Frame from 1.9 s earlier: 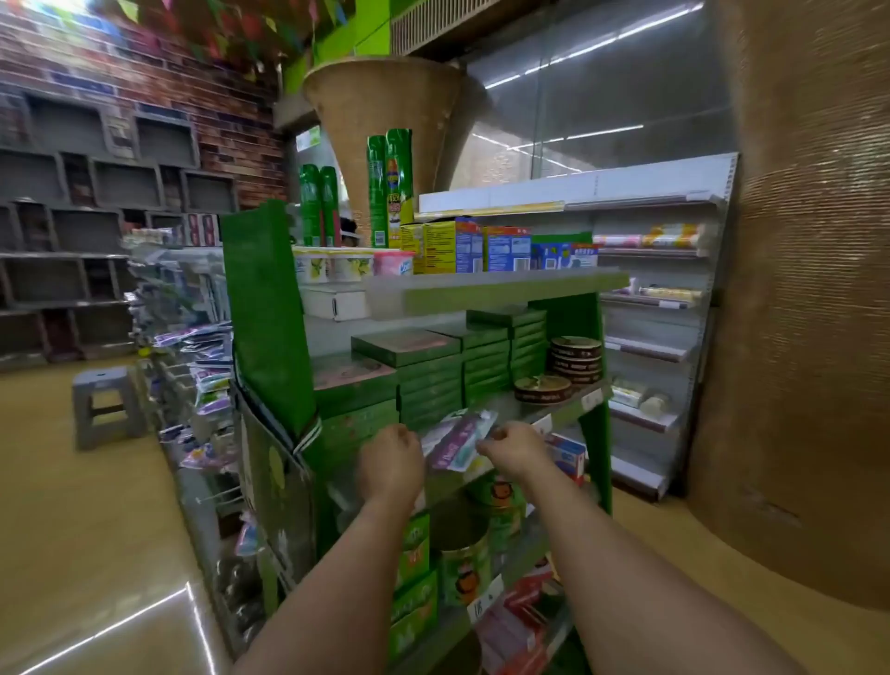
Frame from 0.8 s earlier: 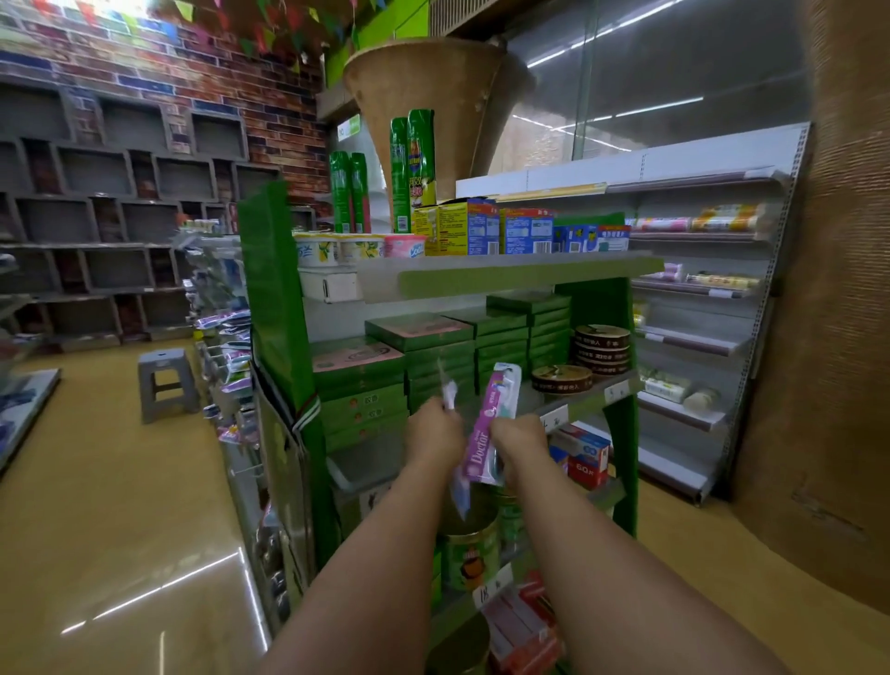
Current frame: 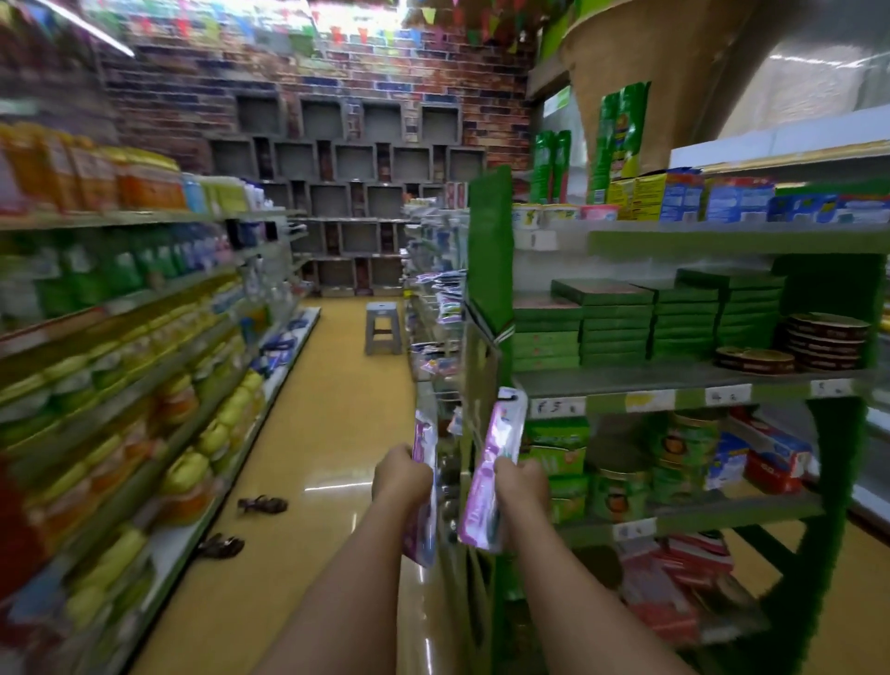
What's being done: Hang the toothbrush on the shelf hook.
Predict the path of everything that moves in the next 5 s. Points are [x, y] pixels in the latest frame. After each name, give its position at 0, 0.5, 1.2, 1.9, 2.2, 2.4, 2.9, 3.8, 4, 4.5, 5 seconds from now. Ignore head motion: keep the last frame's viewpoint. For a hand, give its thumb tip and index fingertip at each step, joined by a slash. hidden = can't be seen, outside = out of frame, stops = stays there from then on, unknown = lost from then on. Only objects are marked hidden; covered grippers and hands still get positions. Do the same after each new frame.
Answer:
purple Doctor toothbrush pack: [423, 487] [282, 451] [257, 397] [332, 333] [342, 319] [350, 306] [387, 293] [459, 285] [467, 290] stops
purple Doctor toothbrush pack: [494, 468] [363, 449] [326, 388] [374, 336] [384, 324] [387, 311] [423, 296] [481, 293] stops
left hand: [423, 474]/[427, 470] [275, 443]/[284, 438] [253, 388]/[256, 385] [330, 328]/[334, 325] [342, 312]/[345, 310] [349, 298]/[352, 295] [385, 285]/[390, 285] [452, 272]/[461, 270] [458, 277]/[470, 273] [459, 281]/[466, 281] [460, 282]/[468, 281]
right hand: [495, 461]/[496, 472] [363, 443]/[371, 452] [322, 382]/[332, 390] [376, 331]/[377, 334] [382, 319]/[386, 323] [380, 305]/[386, 308] [414, 289]/[420, 293] [462, 279]/[468, 286] stops

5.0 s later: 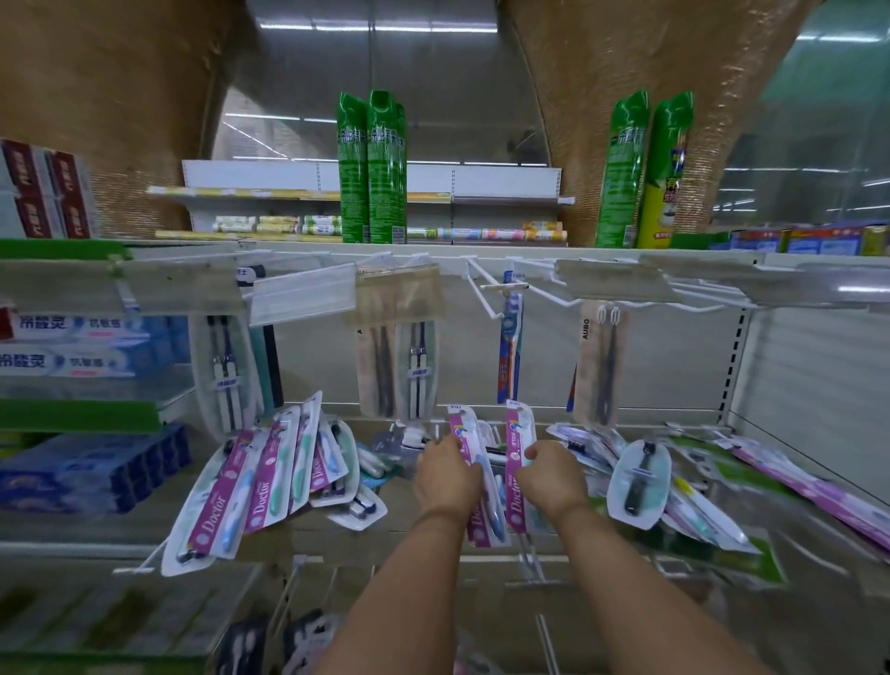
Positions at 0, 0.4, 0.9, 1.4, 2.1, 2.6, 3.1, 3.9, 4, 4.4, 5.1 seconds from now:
purple Doctor toothbrush pack: [520, 466] [518, 463] [536, 454] stops
clear twin pack of black toothbrushes: [225, 373] [225, 373] [225, 373] [225, 373] [225, 373] [214, 361] [197, 369] [143, 422] [155, 419] [213, 454] [205, 423]
left hand: [474, 459]/[464, 444] [443, 456]/[446, 448] [362, 425]/[367, 433] [239, 386]/[225, 372] [196, 344]/[213, 353] [178, 353]/[195, 363] [157, 358]/[163, 378] [92, 396]/[103, 414] [91, 387]/[112, 401] [172, 353]/[186, 337] [157, 322]/[191, 303]
right hand: [520, 465]/[527, 455] [507, 458]/[509, 447] [454, 443]/[446, 434] [358, 387]/[360, 380] [269, 367]/[283, 339] [226, 361]/[220, 345] [205, 377]/[213, 367] [173, 382]/[144, 397] [184, 379]/[166, 394] [241, 424]/[218, 429] [229, 395]/[218, 403]

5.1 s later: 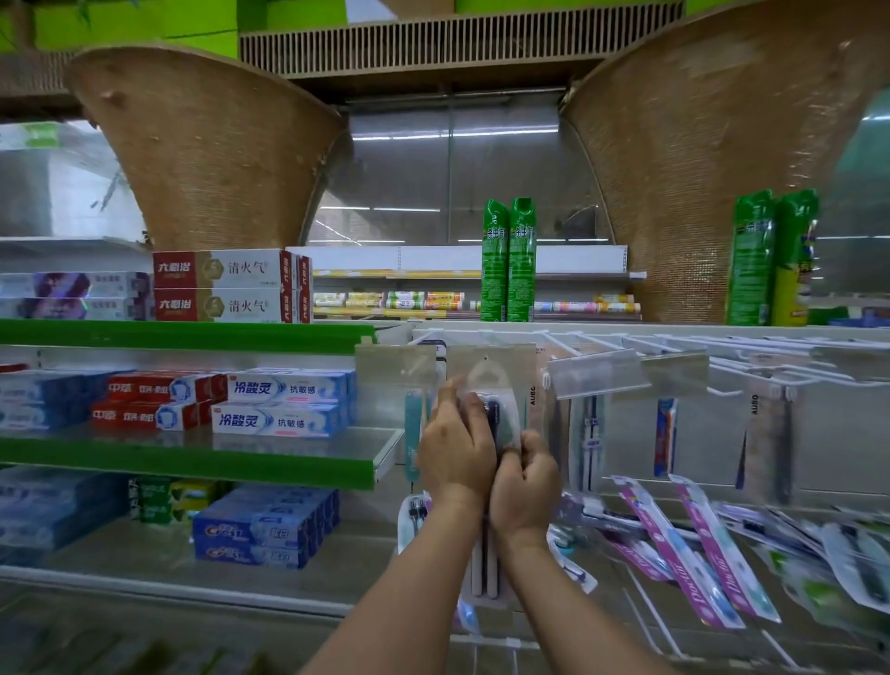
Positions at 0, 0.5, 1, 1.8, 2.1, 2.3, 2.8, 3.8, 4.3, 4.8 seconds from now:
clear twin pack of black toothbrushes: [489, 480] [492, 472] [481, 418] stops
teal twin toothbrush pack: [416, 425] [416, 425] [416, 425] [416, 425] [428, 408] [427, 414] [424, 436] [409, 449] [487, 495] [640, 512]
left hand: [470, 393]/[464, 377] [492, 408]/[470, 383] [454, 411]/[450, 403] [414, 387]/[416, 390] [407, 389]/[413, 396] [402, 396]/[408, 404] [390, 387]/[401, 401] [376, 404]/[386, 400] [456, 462]/[459, 456] [613, 468]/[636, 463]
right hand: [508, 457]/[502, 463] [513, 428]/[507, 447] [510, 409]/[501, 426] [508, 395]/[504, 404] [446, 401]/[440, 404] [444, 411]/[436, 420] [425, 399]/[423, 407] [417, 424]/[411, 428] [508, 472]/[511, 484] [675, 477]/[658, 484]

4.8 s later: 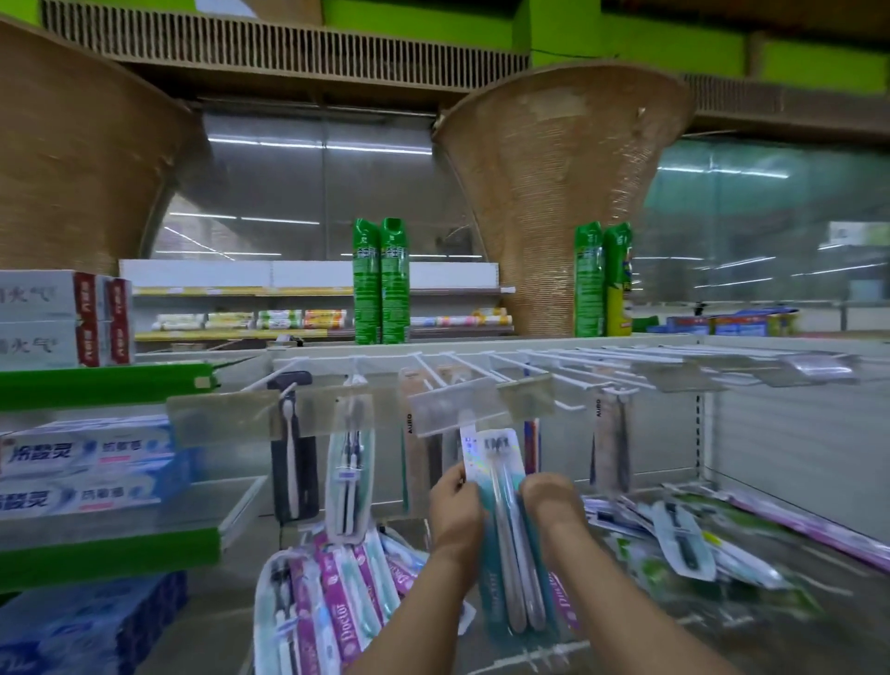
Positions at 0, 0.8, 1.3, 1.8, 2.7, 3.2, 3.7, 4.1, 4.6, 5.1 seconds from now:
teal twin toothbrush pack: [506, 536] [530, 470] [533, 457] [513, 448] stops
purple Doctor toothbrush pack: hidden [408, 574] [408, 574] [408, 574] [408, 574] [408, 574] [408, 574] [411, 559] [455, 548] [477, 527]
left hand: [480, 493]/[501, 484] [500, 449]/[505, 425] [495, 441]/[505, 436] [436, 442]/[444, 444] [415, 449]/[415, 448] [388, 501]/[398, 492] [372, 541]/[384, 518] [377, 552]/[377, 527] [402, 532]/[395, 537] [475, 525]/[474, 515]
right hand: [536, 490]/[523, 498] [549, 462]/[533, 459] [541, 442]/[532, 445] [525, 433]/[519, 437] [539, 468]/[532, 475] [457, 517]/[449, 532] [405, 552]/[404, 564] [423, 538]/[424, 544] [473, 541]/[463, 555] [472, 534]/[471, 538]

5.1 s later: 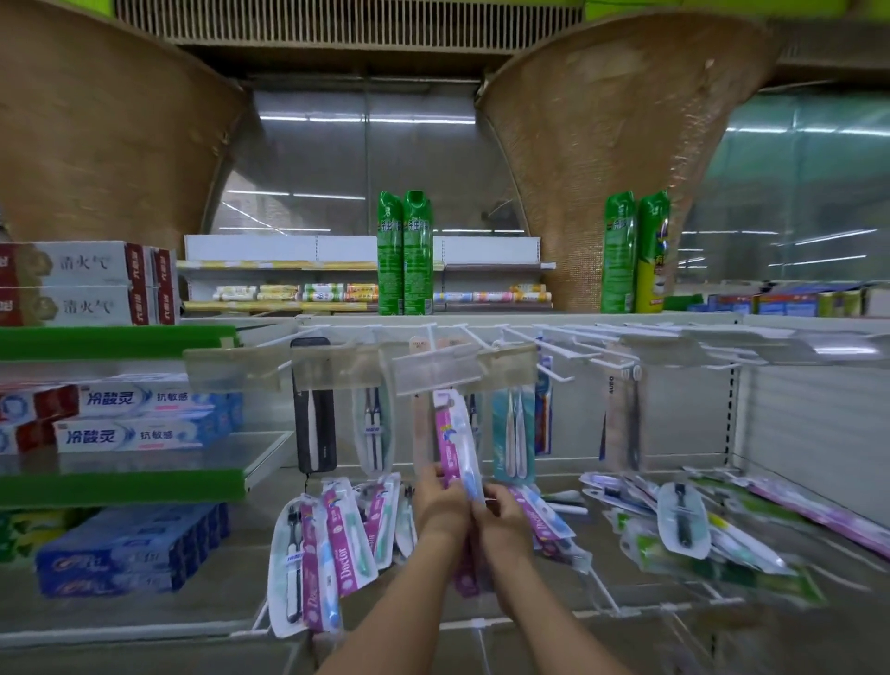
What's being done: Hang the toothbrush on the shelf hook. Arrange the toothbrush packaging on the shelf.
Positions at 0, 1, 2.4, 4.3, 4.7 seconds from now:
purple Doctor toothbrush pack: [460, 487] [591, 467] [569, 425] hidden hidden
blue and red toothbrush pack: [544, 406] [544, 406] [544, 406] [544, 406] [561, 421]
left hand: [462, 486]/[464, 478] [582, 449]/[586, 429] [554, 413]/[568, 413] unknown
right hand: [459, 495]/[458, 498] [604, 450]/[602, 457] [577, 417]/[571, 420] unknown

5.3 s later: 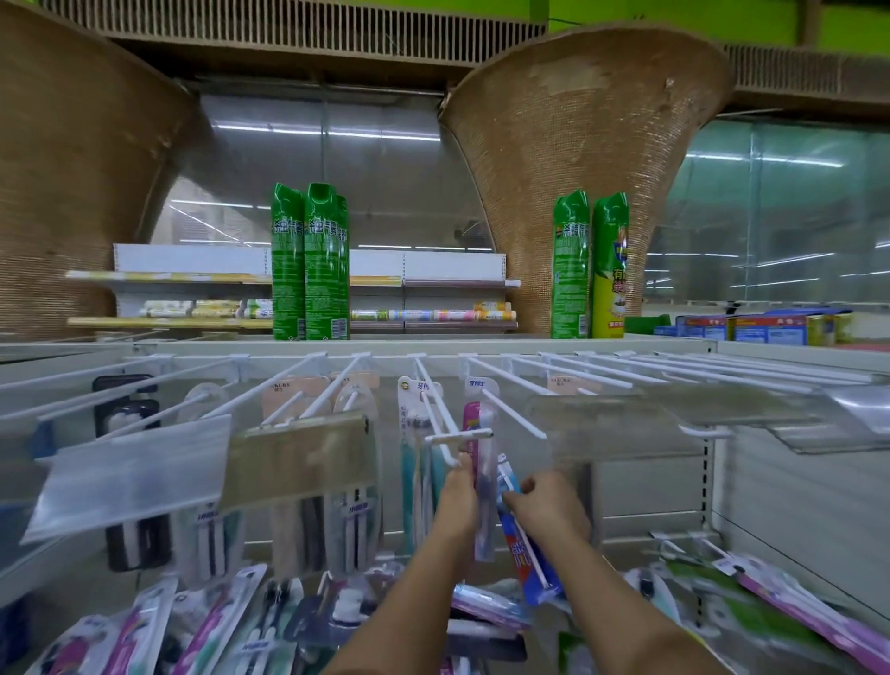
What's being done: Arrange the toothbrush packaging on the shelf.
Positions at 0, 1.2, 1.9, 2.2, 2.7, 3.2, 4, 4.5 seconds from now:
blue and red toothbrush pack: [526, 532] [557, 493] [558, 491] [534, 482] stops
purple Doctor pack with green toothbrush: [136, 633] [136, 633] [136, 633] [136, 633] [136, 633] outside outside outside
left hand: [463, 454]/[500, 470] [539, 470]/[556, 470] [525, 469]/[529, 452] [483, 498]/[501, 498] [262, 601]/[271, 591] outside outside/[13, 669] [196, 659]/[225, 632]
right hand: [507, 487]/[516, 498] [556, 452]/[551, 461] [560, 460]/[559, 466] [566, 463]/[575, 462] [308, 618]/[290, 638] [159, 674]/outside [133, 661]/[121, 674] [327, 647]/[310, 667]

